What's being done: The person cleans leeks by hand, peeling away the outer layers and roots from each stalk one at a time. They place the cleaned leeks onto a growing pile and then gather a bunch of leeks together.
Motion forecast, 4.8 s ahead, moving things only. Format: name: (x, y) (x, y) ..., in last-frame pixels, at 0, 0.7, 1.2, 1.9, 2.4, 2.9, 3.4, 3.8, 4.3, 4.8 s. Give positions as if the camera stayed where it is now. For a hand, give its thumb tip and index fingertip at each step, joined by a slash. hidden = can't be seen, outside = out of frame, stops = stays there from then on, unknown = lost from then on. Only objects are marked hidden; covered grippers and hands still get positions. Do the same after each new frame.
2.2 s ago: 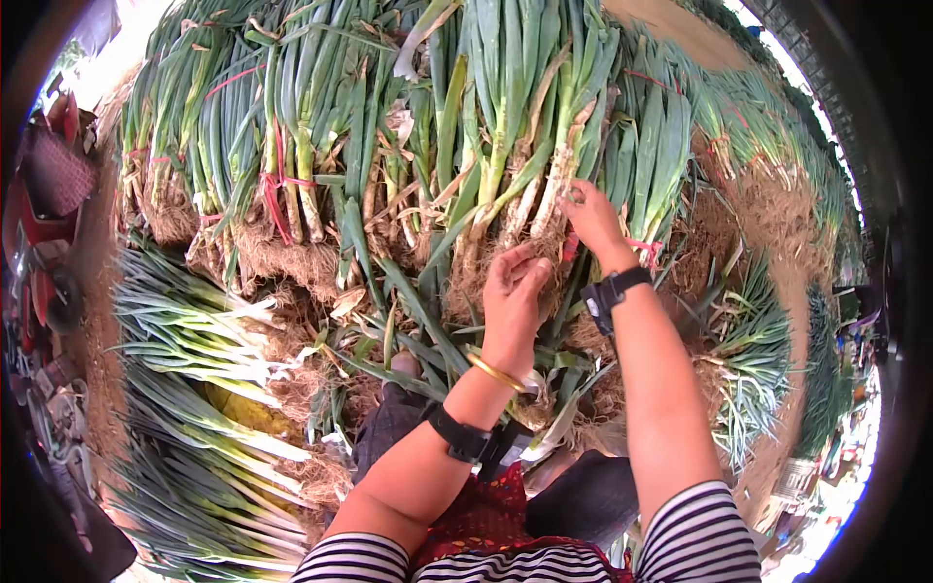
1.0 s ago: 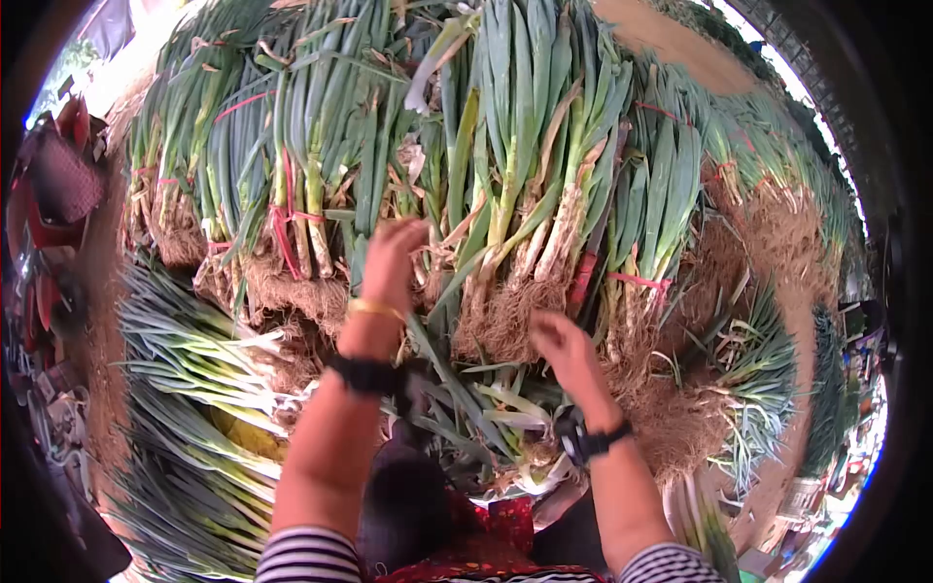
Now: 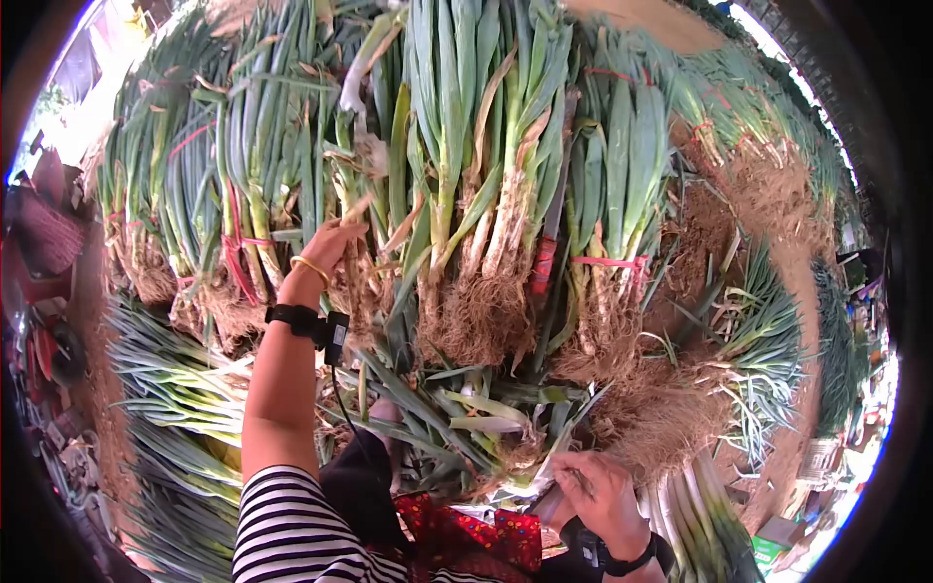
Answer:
long leek with roots: (345, 182) (463, 460) (349, 561) (282, 497) (272, 541) (334, 546) (272, 455) (229, 427) (166, 393) outside
left hand: (362, 225)/(362, 231) (482, 514)/(477, 467) (363, 558)/(418, 565) (386, 574)/(386, 557) (331, 568)/(340, 554) (296, 450)/(286, 444) (285, 440)/(254, 408) (215, 392)/(196, 392) (165, 367)/(161, 367) (353, 569)/(327, 519)
right hand: (563, 472)/(564, 460) (509, 569)/(526, 530) outside outside (414, 576)/(418, 558) outside (503, 554)/(511, 543) outside/(516, 569) outside outside

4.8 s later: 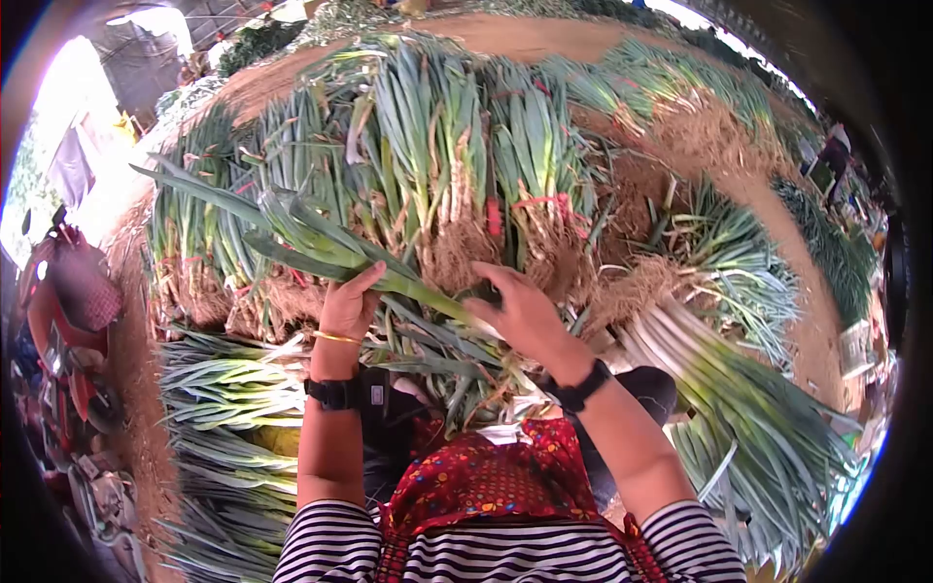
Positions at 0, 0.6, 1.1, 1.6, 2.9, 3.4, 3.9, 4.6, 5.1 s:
long leek with roots: (382, 277) (387, 295) (281, 282) (363, 281) (383, 275) (384, 287) (386, 283) (399, 283) (387, 287)
left hand: (378, 266)/(368, 240) (384, 282)/(373, 263) (259, 260)/(257, 249) (356, 262)/(345, 242) (389, 267)/(365, 255) (407, 280)/(386, 266) (402, 282)/(384, 266) (420, 287)/(409, 273) (395, 288)/(373, 266)
right hand: (472, 305)/(482, 265) (523, 254)/(508, 265) (536, 373)/(539, 375) (422, 303)/(420, 279) (440, 307)/(453, 264) (428, 309)/(431, 279) (479, 257)/(462, 267) (445, 304)/(429, 299) (442, 302)/(443, 295)

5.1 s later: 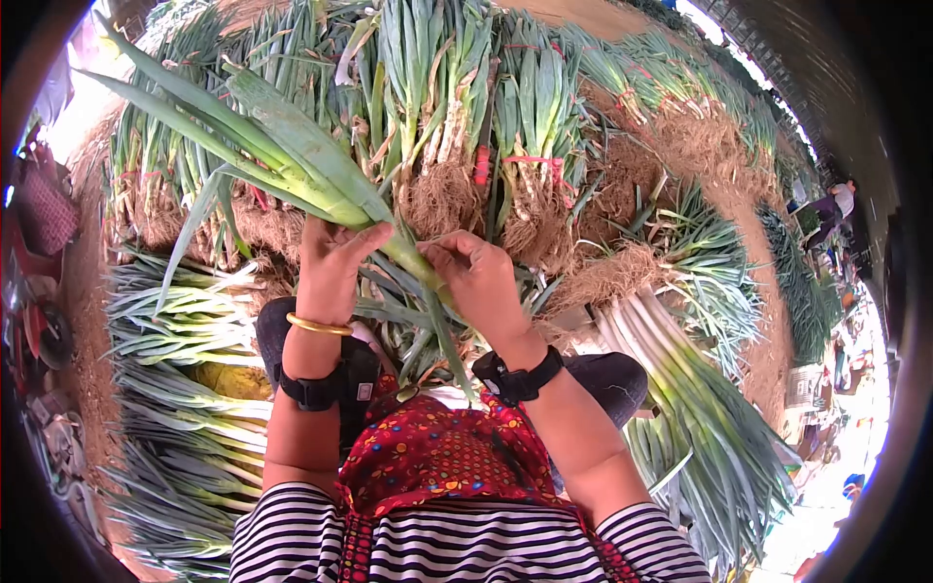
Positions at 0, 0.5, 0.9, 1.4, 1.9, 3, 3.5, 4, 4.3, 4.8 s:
long leek with roots: (372, 226) (302, 214) (217, 177) (330, 243) (301, 255) (278, 115) (791, 290) (753, 347) (729, 344) (724, 343)
left hand: (383, 228)/(359, 197) (289, 168)/(291, 174) (166, 126)/(177, 150) (313, 214)/(313, 164) (274, 272)/(281, 177) (275, 41)/(291, 25) (775, 288)/(790, 277) (707, 358)/(721, 354) (684, 349)/(694, 350) (654, 331)/(659, 327)
right hand: (434, 253)/(435, 244) (479, 291)/(484, 288) (517, 329)/(522, 316) (390, 269)/(396, 252) (503, 230)/(496, 249) (598, 337)/(601, 324) (806, 392)/(824, 372) (739, 416)/(755, 388) (728, 410)/(741, 384) (723, 403)/(731, 385)

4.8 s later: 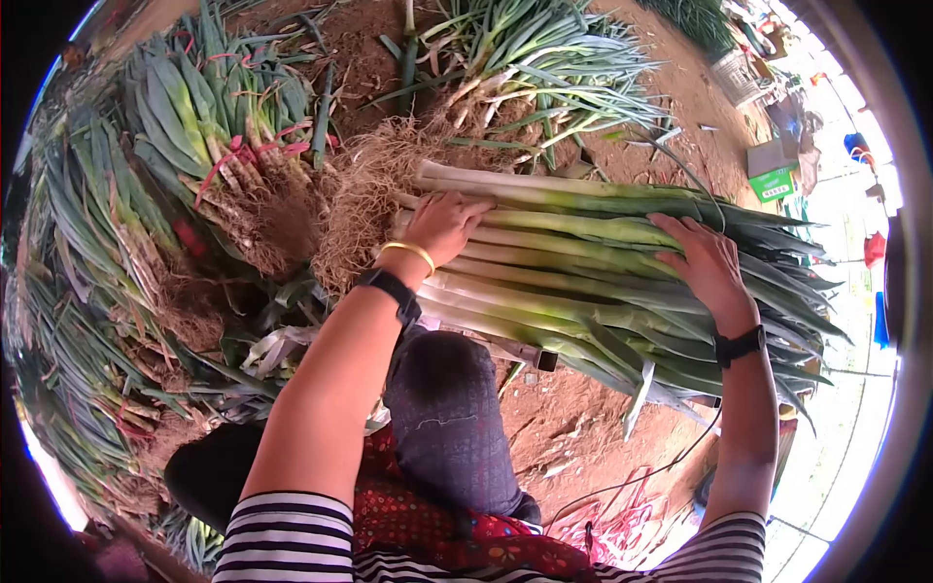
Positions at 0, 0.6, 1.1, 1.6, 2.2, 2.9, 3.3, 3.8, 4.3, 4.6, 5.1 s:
long leek with roots: (576, 226) (563, 240) stops
thick leek with broad leaves: (117, 217) (117, 217) (117, 217) (117, 217) (101, 214) (104, 226) (104, 227) (94, 240) (57, 256) (60, 250) (44, 262)
slender leek with white stem: hidden hidden hidden hidden hidden hidden hidden hidden (77, 275) (92, 259) (115, 244)
left hand: (477, 222)/(486, 204) (480, 236)/(480, 201) (142, 358)/(147, 338) (96, 407)/(100, 389) (83, 402)/(86, 385) (83, 398)/(84, 385) (81, 389)/(84, 376) (84, 392)/(87, 378) (106, 350)/(120, 335) (127, 325)/(127, 312) (154, 295)/(164, 289)
right hand: (664, 256)/(661, 218) (719, 299)/(751, 270) (523, 486)/(523, 332) (75, 307)/(78, 272) (155, 277)/(154, 246) (149, 298)/(156, 265) (150, 303)/(160, 270) (134, 305)/(144, 283) (102, 289)/(108, 295) (99, 302)/(109, 293) (88, 317)/(91, 300)

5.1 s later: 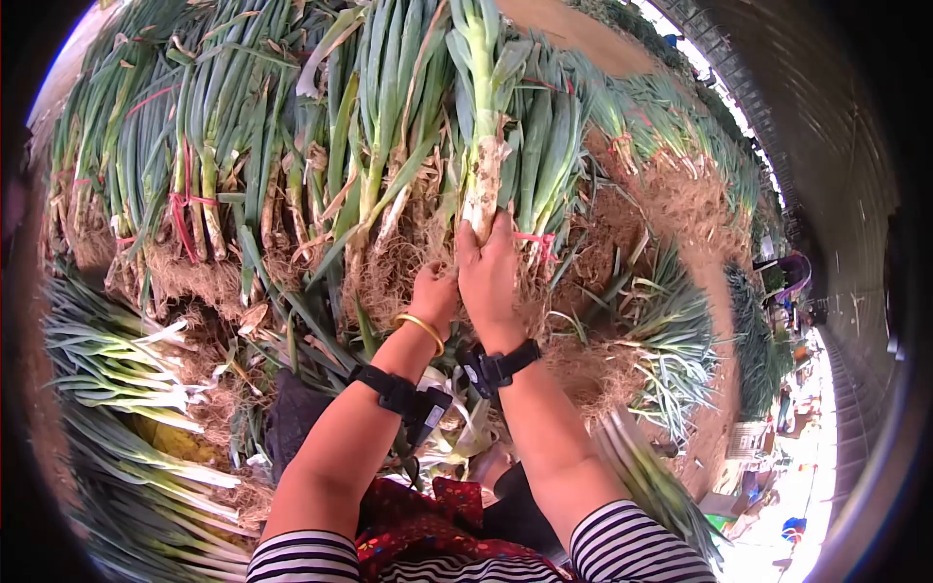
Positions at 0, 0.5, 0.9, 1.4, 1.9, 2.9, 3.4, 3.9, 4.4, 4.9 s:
thick leek with broad leaves: (484, 95) (330, 66) (235, 380) (216, 549) (435, 524) (351, 369) (315, 355) (298, 368) (466, 468) (384, 488)
slender leek with white stem: (455, 168) (481, 153) (480, 159) (446, 173) (459, 205) (454, 218) stops
left hand: (456, 265)/(453, 264) (483, 256)/(500, 257) (420, 283)/(441, 264) (407, 266)/(397, 270) (388, 329)/(384, 322) (397, 389)/(384, 350) (326, 365)/(319, 341) (346, 419)/(294, 364) (449, 534)/(434, 487) (429, 516)/(410, 442)
right hand: (467, 221)/(485, 219) (418, 235)/(438, 207) (396, 341)/(382, 322) (423, 495)/(394, 475) (569, 526)/(589, 506) (447, 462)/(472, 419) (547, 454)/(527, 455) (531, 483)/(550, 456) (547, 500)/(579, 483) (485, 518)/(488, 493)

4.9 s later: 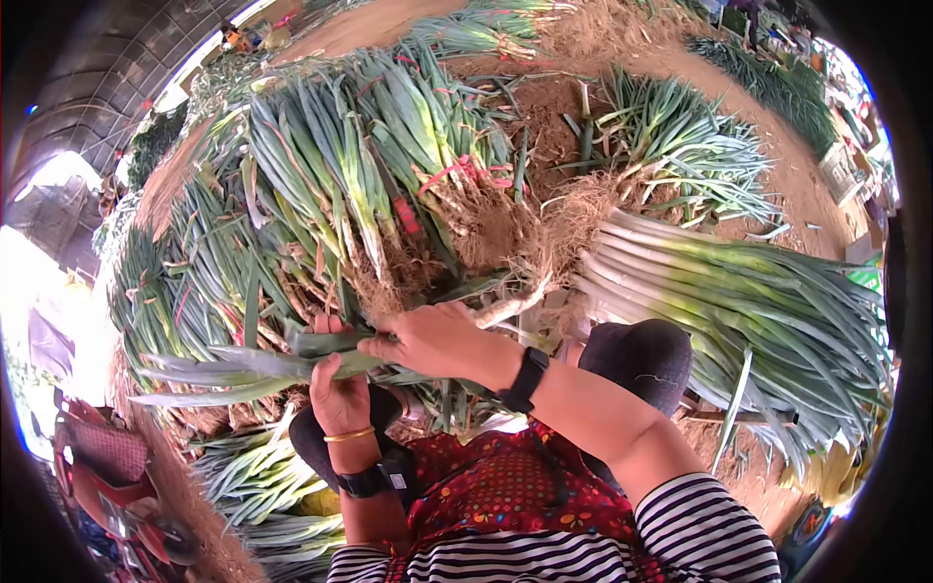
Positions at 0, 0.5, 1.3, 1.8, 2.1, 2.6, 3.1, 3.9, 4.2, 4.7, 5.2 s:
thick leek with broad leaves: (335, 366) (315, 374) (265, 353) (288, 348) (293, 349) (298, 353) (299, 355) (213, 395) (255, 371) (259, 372) (240, 373)
left hand: (334, 357)/(316, 320) (317, 372)/(287, 324) (230, 365)/(237, 343) (285, 340)/(260, 327) (292, 340)/(262, 330) (305, 346)/(247, 340) (324, 351)/(285, 323) (167, 383)/(186, 381) (239, 358)/(257, 358) (256, 357)/(269, 359) (233, 341)/(242, 343)
right hand: (376, 346)/(401, 337) (410, 272)/(407, 294) (353, 385)/(322, 355) (367, 341)/(350, 303) (369, 343)/(352, 304) (375, 339)/(373, 320) (340, 344)/(350, 334) (492, 336)/(491, 321) (326, 369)/(319, 343) (333, 368)/(340, 369) (347, 361)/(325, 344)

